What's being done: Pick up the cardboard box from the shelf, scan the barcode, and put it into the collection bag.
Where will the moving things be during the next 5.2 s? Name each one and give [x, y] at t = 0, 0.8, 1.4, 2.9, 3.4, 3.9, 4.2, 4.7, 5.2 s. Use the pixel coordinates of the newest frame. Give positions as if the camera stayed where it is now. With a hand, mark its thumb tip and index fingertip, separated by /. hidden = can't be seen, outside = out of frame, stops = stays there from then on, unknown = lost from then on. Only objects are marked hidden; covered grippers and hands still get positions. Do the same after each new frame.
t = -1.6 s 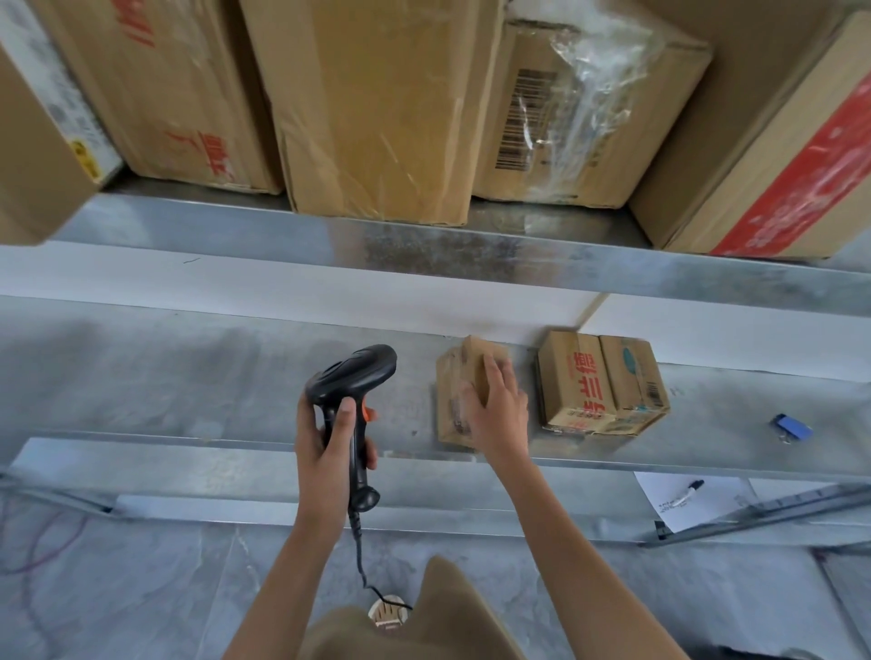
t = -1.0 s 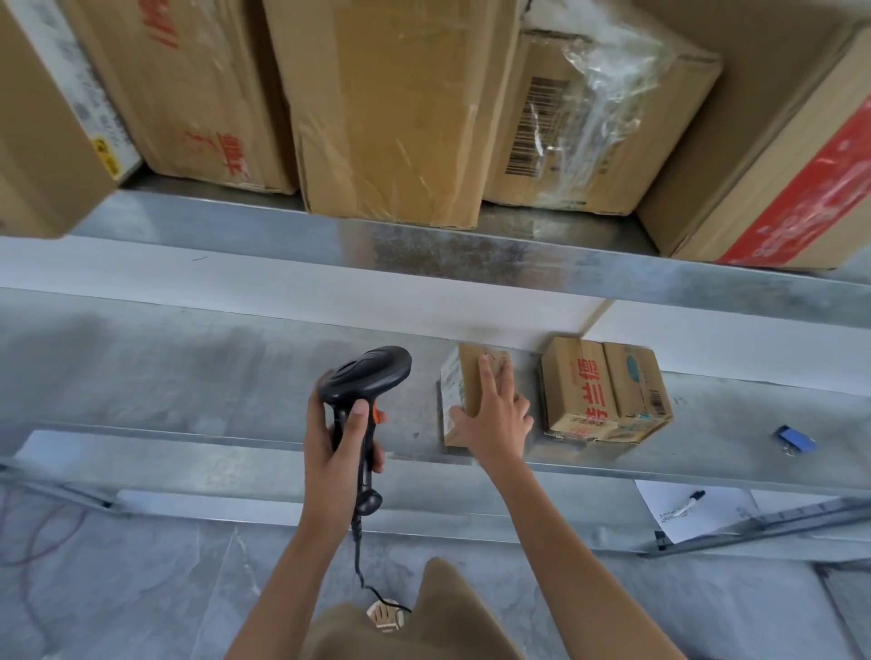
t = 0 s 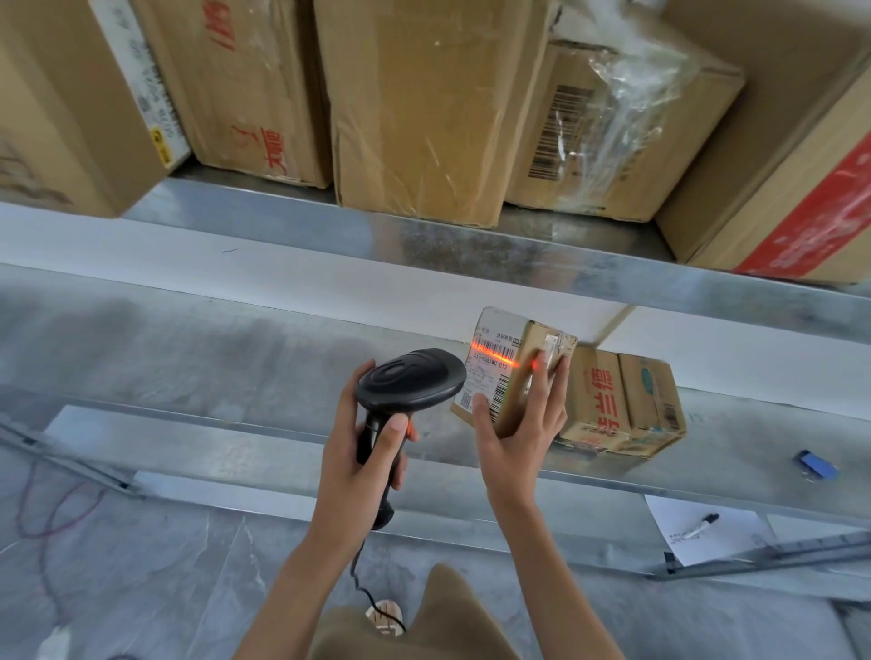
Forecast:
black handheld barcode scanner: [397, 406] [469, 407] outside outside outside outside outside [563, 643] [517, 458]
small cardboard box with white label: [514, 372] [640, 403] outside outside outside outside hidden hidden hidden
left hand: [403, 413]/[386, 364] [471, 417]/[457, 371] outside outside outside outside outside outside/[538, 580] [530, 468]/[502, 432]
right hand: [479, 394]/[543, 353] [564, 422]/[638, 390] outside outside outside outside outside [616, 534]/[663, 473] [553, 395]/[594, 356]

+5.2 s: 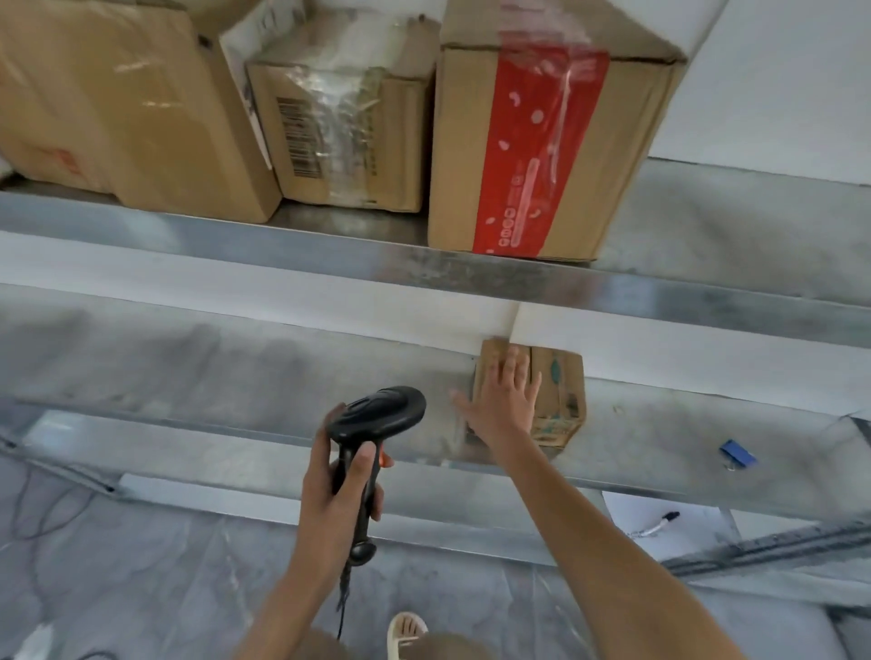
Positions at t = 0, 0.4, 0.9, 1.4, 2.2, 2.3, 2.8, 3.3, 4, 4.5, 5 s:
black handheld barcode scanner: [367, 438] [352, 418] [354, 418] [359, 429] [350, 427] [349, 429] [331, 434] [340, 439] [344, 425] [467, 451] outside
small cardboard box with red characters: [501, 386] [485, 391] [447, 403] [450, 396] [438, 405] [439, 402] [442, 381] [442, 390] [464, 395] [604, 514] outside
left hand: [371, 446]/[364, 415] [352, 421]/[352, 399] [355, 417]/[356, 401] [362, 428]/[360, 414] [352, 426]/[345, 403] [352, 429]/[343, 407] [333, 435]/[322, 409] [343, 442]/[322, 401] [346, 431]/[338, 387] [469, 462]/[479, 419] outside/[852, 653]
right hand: [455, 386]/[500, 349] [448, 408]/[479, 361] [443, 409]/[473, 369] [415, 403]/[448, 368] [429, 397]/[454, 361] [409, 428]/[435, 367] [418, 416]/[469, 348] [414, 422]/[475, 365] [431, 425]/[501, 373] [546, 523]/[664, 520] outside

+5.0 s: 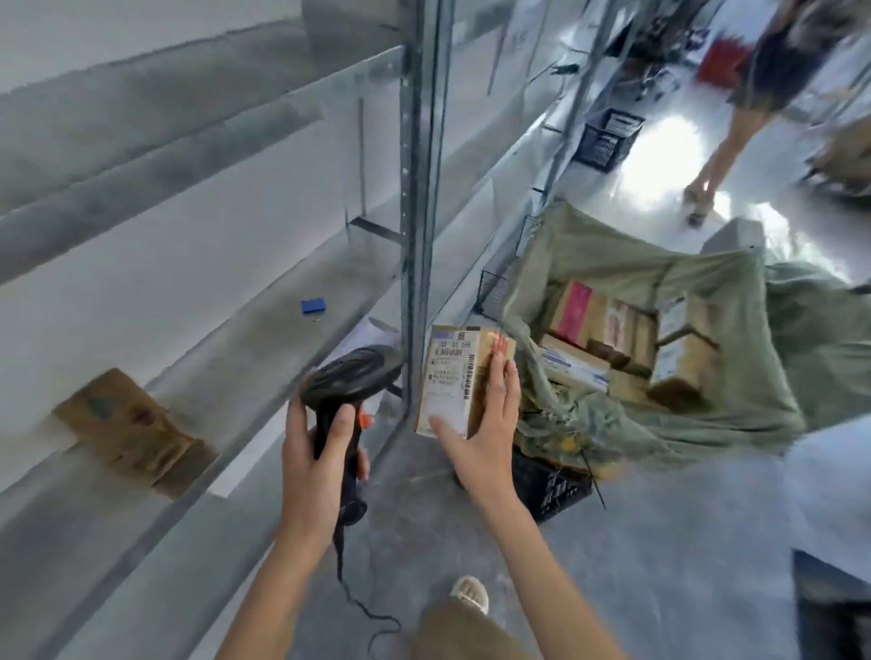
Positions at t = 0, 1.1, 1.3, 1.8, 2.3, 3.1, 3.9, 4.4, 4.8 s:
black handheld barcode scanner: [346, 403] [630, 290] [637, 293] [630, 296] [621, 298] [620, 295] [474, 308] [196, 495] outside
small cardboard box with red characters: [463, 382] [659, 381] [663, 379] [658, 374] [648, 368] [648, 365] [681, 323] hidden hidden
left hand: [350, 404]/[339, 381] [640, 283]/[626, 281] [642, 288]/[637, 286] [638, 292]/[631, 294] [628, 293]/[618, 296] [628, 292]/[621, 290] [488, 302]/[465, 298] [205, 488]/[171, 478] outside
right hand: [432, 414]/[498, 352] [637, 370]/[688, 404] [634, 370]/[682, 396] [614, 353]/[680, 387] [600, 371]/[640, 358] [591, 354]/[646, 361] [499, 302]/[508, 273] [264, 431]/[248, 371] [83, 491]/[74, 411]

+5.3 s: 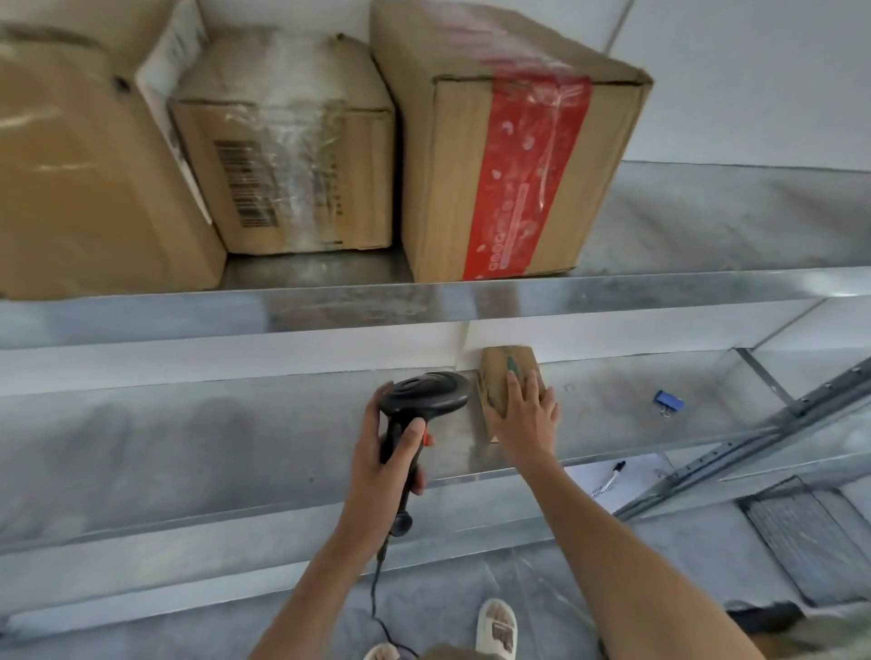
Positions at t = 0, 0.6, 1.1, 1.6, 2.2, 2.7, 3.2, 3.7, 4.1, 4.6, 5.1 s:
black handheld barcode scanner: [415, 416] [383, 419] [369, 420] [373, 412] [355, 420] [360, 438] [357, 443] [400, 430] [662, 420] outside outside
small cardboard box with teal oval logo: [510, 386] [461, 402] [451, 398] [454, 399] [454, 393] [455, 390] [453, 394] [498, 398] [742, 453] outside outside
left hand: [420, 421]/[410, 388] [388, 421]/[380, 393] [370, 421]/[365, 402] [378, 410]/[372, 396] [364, 420]/[347, 393] [365, 441]/[342, 403] [360, 446]/[340, 408] [407, 430]/[380, 394] [677, 426]/[651, 381] outside outside
right hand: [488, 404]/[514, 373] [479, 414]/[473, 406] [434, 410]/[461, 373] [457, 385]/[476, 354] [442, 420]/[485, 365] [428, 419]/[485, 370] [429, 425]/[484, 376] [477, 424]/[535, 378] [711, 469]/[807, 443] outside outside

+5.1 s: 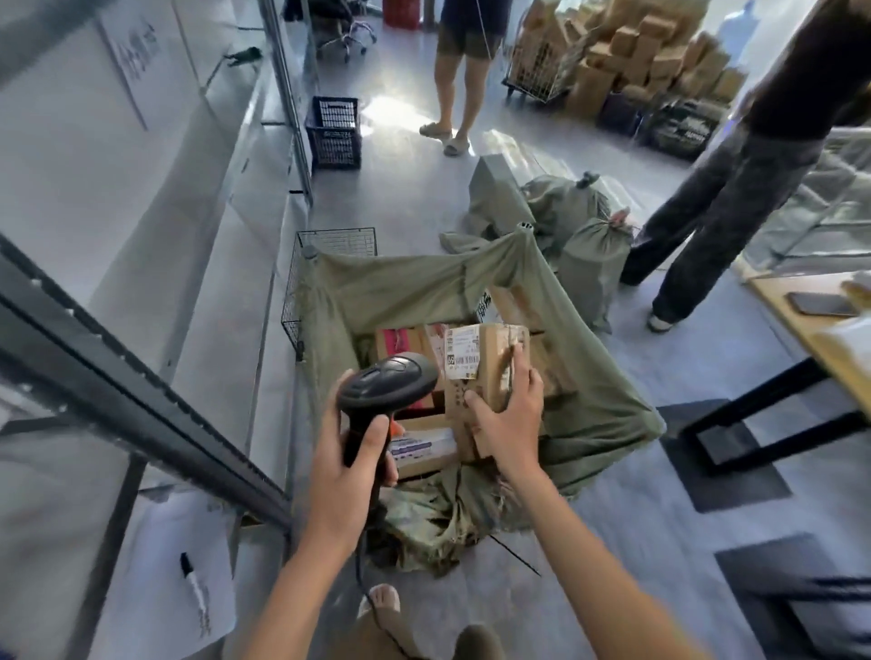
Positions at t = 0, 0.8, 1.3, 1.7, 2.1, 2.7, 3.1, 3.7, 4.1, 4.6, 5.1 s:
black handheld barcode scanner: [380, 408] [359, 373] [308, 421] outside hidden hidden hidden hidden hidden hidden hidden
small cardboard box with teal oval logo: [485, 381] [496, 362] [492, 359] [492, 359] hidden hidden hidden hidden hidden hidden hidden
left hand: [384, 418]/[363, 372] [359, 379]/[347, 345] [314, 426]/[297, 402] outside unknown
right hand: [467, 394]/[517, 344] [482, 384]/[509, 353] [423, 351]/[442, 318] [200, 592]/[160, 511] unknown

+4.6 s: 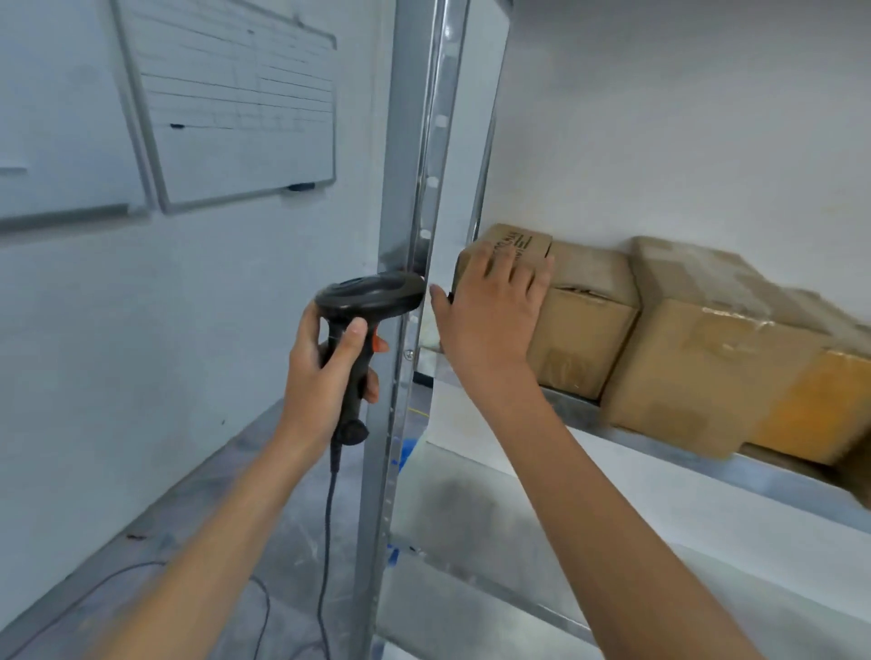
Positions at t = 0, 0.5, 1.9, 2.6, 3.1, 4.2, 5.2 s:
black handheld barcode scanner: [361, 321] [342, 309] [278, 409] [290, 473] [325, 504] [329, 610] [390, 602]
COOLMAN cardboard box with black tape: [501, 269] [488, 246] [427, 413] [396, 467] [450, 498] [492, 515] [534, 564]
left hand: [361, 316]/[359, 304] [336, 304]/[343, 297] [255, 403]/[289, 379] [276, 477]/[295, 437] [325, 505]/[322, 469] [327, 634]/[329, 542] [396, 615]/[388, 545]
right hand: [439, 280]/[496, 242] [438, 289]/[491, 269] [437, 474]/[488, 393] [399, 528]/[448, 439] [418, 558]/[501, 470] [476, 578]/[535, 517] [523, 628]/[578, 562]

